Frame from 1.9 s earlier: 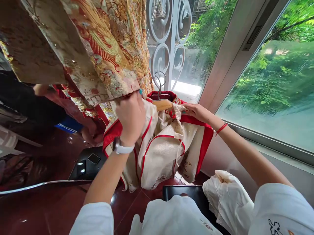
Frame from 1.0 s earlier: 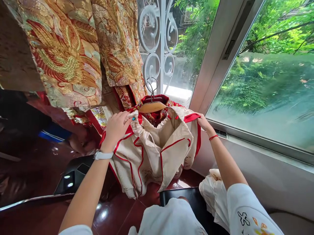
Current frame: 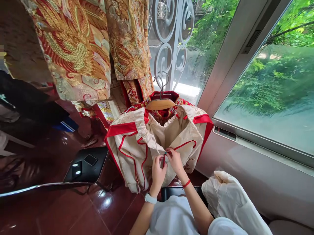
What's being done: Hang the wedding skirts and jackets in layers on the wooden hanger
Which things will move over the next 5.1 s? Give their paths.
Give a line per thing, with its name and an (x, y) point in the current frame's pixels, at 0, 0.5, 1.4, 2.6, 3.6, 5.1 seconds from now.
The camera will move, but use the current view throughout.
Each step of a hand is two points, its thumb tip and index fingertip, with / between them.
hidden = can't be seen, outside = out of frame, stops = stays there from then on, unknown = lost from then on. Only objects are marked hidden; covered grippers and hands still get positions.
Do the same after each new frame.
cream drawstring skirt with red trim: (156, 148) (158, 149) (159, 151) (158, 145) (160, 149) (162, 147)
left hand: (164, 162)/(164, 158) (165, 162)/(167, 158) (167, 165)/(170, 162) (167, 151)/(170, 154) (136, 115)/(133, 118) (147, 131)/(145, 129)
right hand: (167, 154)/(164, 153) (170, 158)/(168, 157) (170, 159)/(175, 164) (170, 136)/(172, 141) (185, 122)/(198, 113) (182, 136)/(180, 128)

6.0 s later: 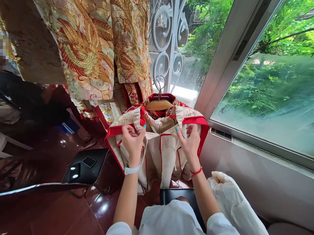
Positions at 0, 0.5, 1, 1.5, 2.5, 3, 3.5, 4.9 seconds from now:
cream drawstring skirt with red trim: (157, 147) (157, 144) (159, 143) (164, 140) (157, 144) (157, 145) (158, 140) (157, 141)
left hand: (144, 127)/(134, 128) (139, 121)/(137, 122) (132, 110)/(129, 117) (152, 107)/(153, 114) (146, 111)/(147, 116) (149, 118)/(149, 120) (163, 149)/(163, 144) (163, 150)/(166, 143)
right hand: (177, 129)/(183, 128) (178, 116)/(181, 113) (184, 104)/(190, 113) (173, 106)/(174, 112) (163, 139)/(161, 134) (161, 140)/(162, 140) (163, 142)/(165, 143) (170, 139)/(168, 143)

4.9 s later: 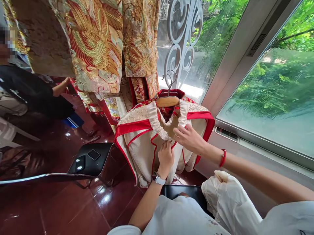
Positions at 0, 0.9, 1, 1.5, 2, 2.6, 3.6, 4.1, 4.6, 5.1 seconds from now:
left hand: (168, 148)/(171, 140) (171, 147)/(174, 141) (170, 147)/(173, 140) (169, 147)/(170, 142) (170, 148)/(171, 144) (168, 146)/(169, 142) (144, 106)/(143, 105) (136, 99)/(138, 104) (127, 111)/(126, 114) (125, 116)/(123, 117)
right hand: (177, 137)/(175, 141) (173, 132)/(172, 135) (171, 135)/(172, 135) (170, 132)/(169, 133) (177, 130)/(172, 132) (177, 129)/(172, 131) (196, 106)/(192, 106) (204, 101)/(200, 104) (201, 111)/(198, 106) (198, 115)/(198, 107)

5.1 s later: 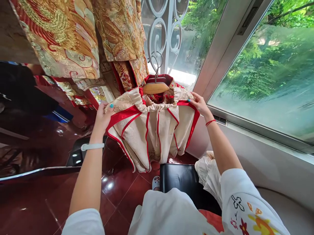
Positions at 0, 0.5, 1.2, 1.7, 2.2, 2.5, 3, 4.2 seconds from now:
left hand: (110, 105)/(110, 107) (110, 113)/(103, 110) (154, 121)/(152, 124) (169, 142)/(169, 148) (164, 161)/(166, 174) (160, 151)/(161, 152) (140, 107)/(146, 105) (143, 106)/(141, 105)
right hand: (187, 101)/(187, 93) (188, 103)/(186, 93) (188, 105)/(187, 94) (158, 120)/(155, 127) unknown

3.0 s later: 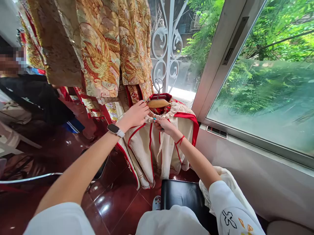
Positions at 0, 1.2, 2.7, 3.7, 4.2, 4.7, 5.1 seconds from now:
left hand: (145, 118)/(150, 117) (148, 117)/(146, 117) (159, 128)/(156, 135) (158, 127)/(152, 131) (148, 125)/(145, 132) (99, 151)/(96, 151) (159, 114)/(162, 117)
right hand: (150, 119)/(157, 122) (153, 120)/(159, 121) (151, 120)/(150, 124) (153, 124)/(150, 120) (160, 117)/(156, 122) (158, 118)/(163, 121) (161, 120)/(159, 123)

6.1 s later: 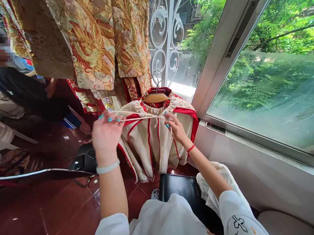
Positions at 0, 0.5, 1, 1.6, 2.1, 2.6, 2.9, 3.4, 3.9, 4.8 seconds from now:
left hand: (107, 113)/(106, 114) (86, 139)/(82, 138) (149, 136)/(151, 128) (155, 113)/(158, 115) (155, 116)/(160, 115) (151, 118)/(158, 114) (151, 120)/(152, 120) (165, 120)/(163, 123) (150, 122)/(145, 128) (160, 117)/(161, 110)
right hand: (168, 125)/(162, 125) (179, 113)/(176, 116) (179, 121)/(173, 124) (187, 128)/(179, 124) (161, 121)/(160, 118) (163, 119)/(161, 118) (168, 120)/(162, 121) (171, 119)/(163, 118) (172, 116)/(166, 118) (156, 115)/(156, 117)

